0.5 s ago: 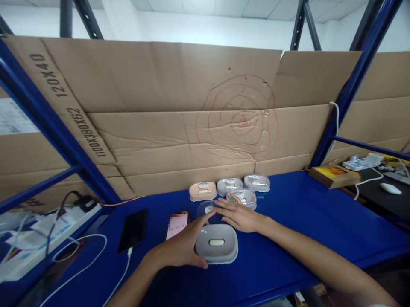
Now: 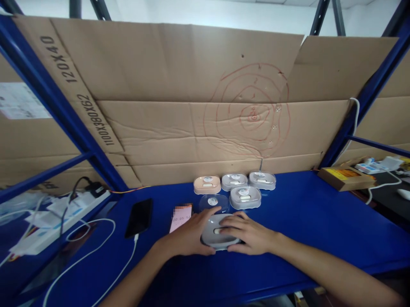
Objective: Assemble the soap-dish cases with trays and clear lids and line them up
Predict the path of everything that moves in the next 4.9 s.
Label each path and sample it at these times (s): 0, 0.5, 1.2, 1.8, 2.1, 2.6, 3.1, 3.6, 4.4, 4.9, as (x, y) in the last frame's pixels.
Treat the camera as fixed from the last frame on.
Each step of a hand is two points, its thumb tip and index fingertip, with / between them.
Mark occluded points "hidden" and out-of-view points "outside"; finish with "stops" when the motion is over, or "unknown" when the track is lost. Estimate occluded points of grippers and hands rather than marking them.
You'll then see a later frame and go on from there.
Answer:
clear plastic lid with sticker: (213, 203) (213, 203) (213, 203) (213, 203) (213, 203) (211, 204) (210, 204) (230, 216) (224, 215) (222, 218)
gray slotted soap tray: (220, 231) (225, 222) (219, 224) (224, 225) (246, 190) (217, 215) (183, 189) (211, 208) (221, 216) (222, 219)
cream soap-dish base: (220, 238) (225, 241) (224, 281) (195, 195) (196, 196) (217, 218) (183, 193) (212, 211) (221, 219) (222, 223)
left hand: (212, 258)/(220, 209) (216, 256)/(217, 203) outside/(219, 263) (189, 200)/(191, 193) (191, 199)/(193, 192) (209, 205)/(217, 207) (171, 184)/(177, 181) (198, 195)/(207, 197) (209, 203)/(217, 203) (218, 215)/(217, 206)
right hand: (228, 255)/(218, 237) (237, 232)/(228, 225) (230, 241)/(221, 229) (233, 236)/(228, 229) (254, 200)/(250, 199) (231, 232)/(221, 224) (213, 230)/(208, 210) (230, 236)/(228, 210) (229, 241)/(226, 213) (227, 242)/(221, 216)

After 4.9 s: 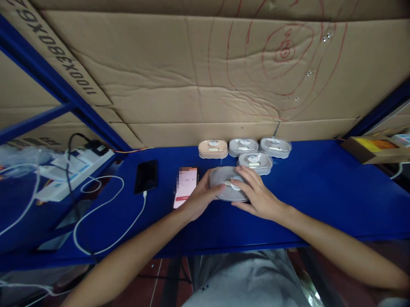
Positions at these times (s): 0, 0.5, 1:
clear plastic lid with sticker: (231, 184) (233, 180) (213, 161)
gray slotted soap tray: (229, 184) (232, 179) (213, 164)
cream soap-dish base: (229, 188) (232, 181) (213, 166)
left hand: (225, 180)/(224, 171) (225, 191)/(220, 168) (205, 162)/(198, 152)
right hand: (233, 204)/(228, 181) (242, 187)/(243, 161) (253, 179)/(249, 160)

